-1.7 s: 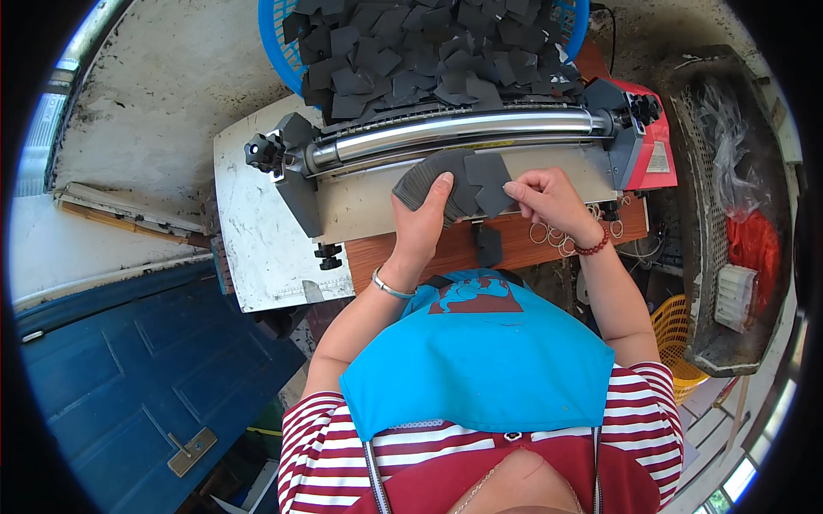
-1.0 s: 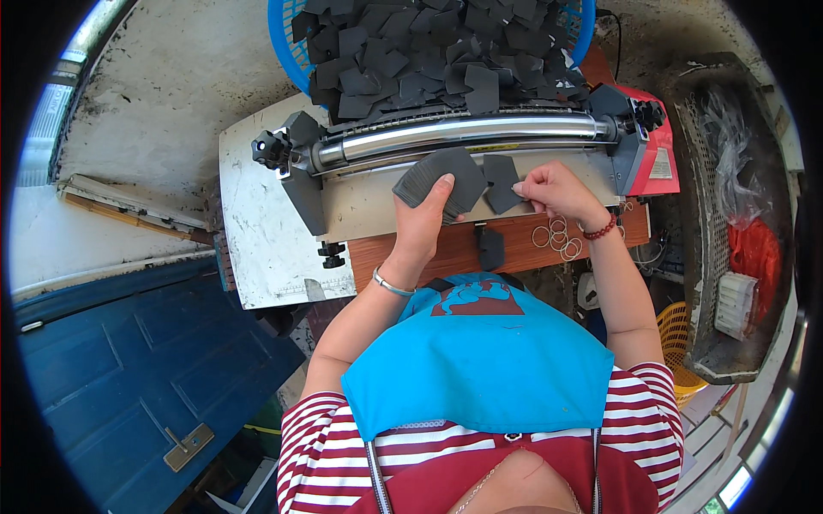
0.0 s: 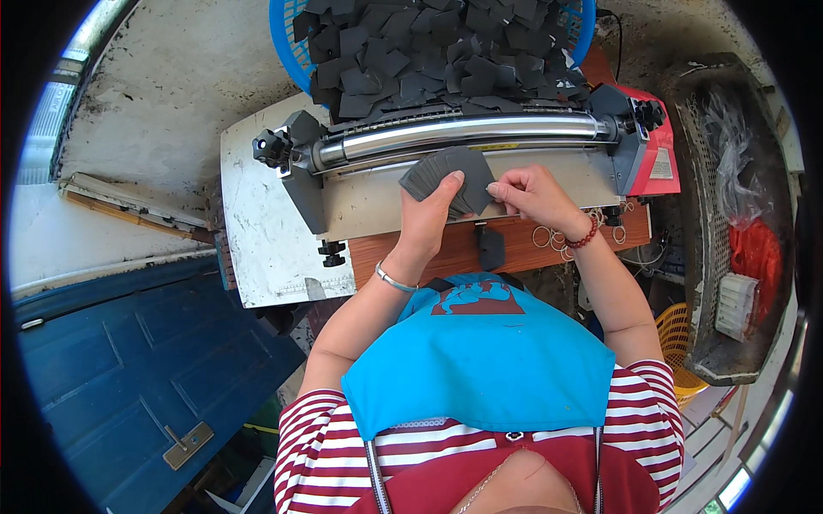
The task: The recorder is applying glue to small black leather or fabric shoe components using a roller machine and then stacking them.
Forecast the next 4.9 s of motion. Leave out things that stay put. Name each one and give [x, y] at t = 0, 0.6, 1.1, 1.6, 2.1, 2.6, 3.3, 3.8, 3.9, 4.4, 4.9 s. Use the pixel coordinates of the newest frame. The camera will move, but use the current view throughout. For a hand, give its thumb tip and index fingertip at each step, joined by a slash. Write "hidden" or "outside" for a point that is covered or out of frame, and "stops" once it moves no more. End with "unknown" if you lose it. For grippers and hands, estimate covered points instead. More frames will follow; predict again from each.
fanned stack of black leather pieces: [445, 179] [446, 177] [448, 174] [453, 176] [445, 177] [447, 179] [452, 186] [444, 183] [441, 186] [439, 200] [436, 200]
left hand: [457, 173]/[460, 165] [457, 173]/[460, 163] [465, 173]/[467, 163] [466, 173]/[467, 163] [455, 174]/[456, 156] [460, 175]/[459, 158] [469, 177]/[474, 169] [460, 172]/[465, 168] [456, 175]/[462, 172] [455, 189]/[460, 186] [450, 189]/[454, 184]
right hand: [493, 184]/[504, 203] [494, 185]/[507, 202] [492, 178]/[507, 197] [498, 169]/[509, 189] [515, 173]/[530, 189] [496, 170]/[504, 190] [489, 181]/[495, 194] [487, 182]/[492, 185] [500, 150]/[503, 147] [501, 103]/[454, 72] [437, 22]/outside

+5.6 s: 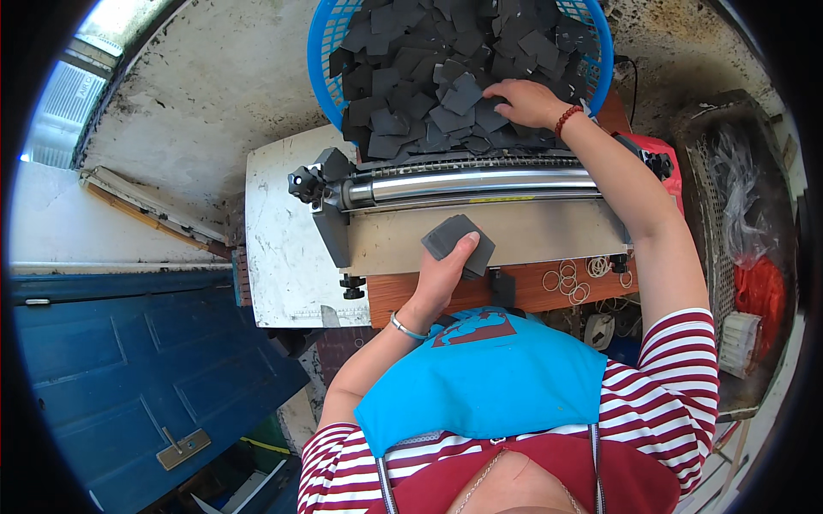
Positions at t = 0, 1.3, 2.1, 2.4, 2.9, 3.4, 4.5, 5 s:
fanned stack of black leather pieces: [458, 243] [467, 249] [466, 249] [470, 240] [496, 250] [493, 244] hidden [469, 236]
left hand: [474, 236]/[478, 230] [482, 241]/[484, 241] [482, 241]/[483, 241] [485, 232]/[487, 235] [501, 245]/[507, 245] [502, 239]/[506, 237] unknown
right hand: [507, 99]/[492, 81] [566, 119]/[574, 108] [556, 96]/[555, 92] [506, 250]/[510, 242] [521, 261]/[511, 271] [518, 254]/[512, 264] [511, 237]/[516, 257] [528, 229]/[530, 251]

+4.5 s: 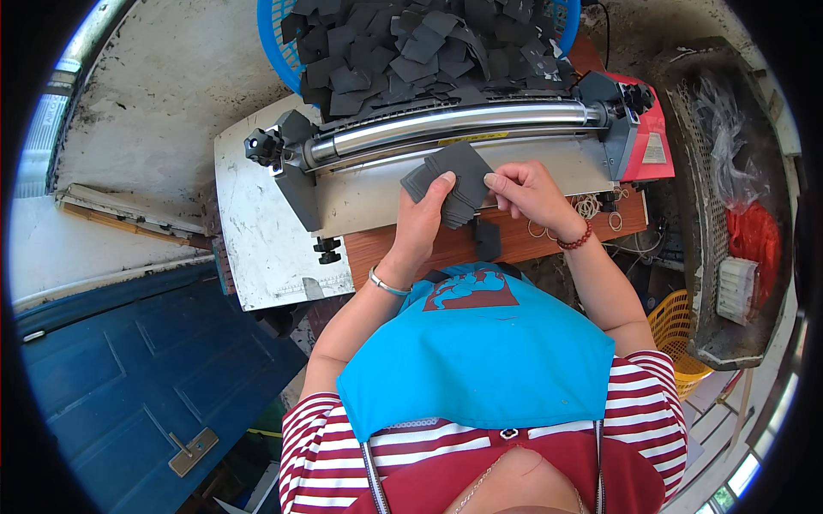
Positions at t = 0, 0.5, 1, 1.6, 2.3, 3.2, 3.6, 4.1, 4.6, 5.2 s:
fanned stack of black leather pieces: hidden [441, 181] [444, 178] [443, 177] [448, 178] [459, 180] [460, 178] [461, 184] [465, 196] [461, 195]
right hand: [486, 178]/[494, 199] [505, 169]/[510, 193] [486, 172]/[496, 194] [488, 171]/[503, 194] [484, 173]/[492, 193] [492, 170]/[499, 190] [492, 155]/[508, 178] [494, 170]/[500, 192] [494, 154]/[501, 170] [485, 148]/[490, 151]

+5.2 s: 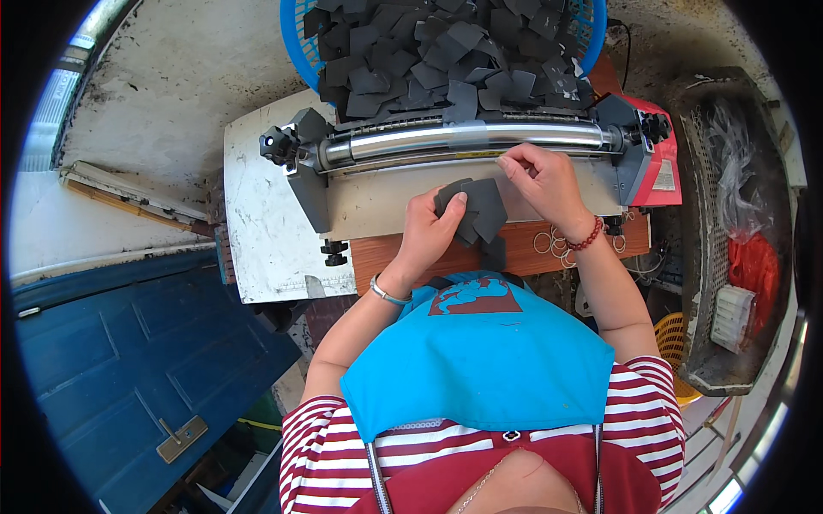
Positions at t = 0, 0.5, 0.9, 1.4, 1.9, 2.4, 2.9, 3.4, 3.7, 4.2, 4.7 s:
fanned stack of black leather pieces: [473, 209] [448, 196] [466, 198] [469, 205] hidden hidden hidden hidden hidden hidden hidden
left hand: [461, 195]/[468, 200] [439, 180]/[452, 193] [461, 179]/[469, 196] [451, 185]/[467, 196] [460, 188]/[474, 193] [482, 241]/[490, 241] [466, 265]/[465, 254] [481, 266]/[474, 244] stops
right hand: [502, 165]/[506, 168] [510, 191]/[523, 210] [488, 193]/[496, 212] [523, 170]/[533, 193] [511, 196]/[520, 213] [523, 207]/[523, 221] [510, 246]/[517, 246] [490, 262]/[503, 245] [488, 261]/[497, 244] stops

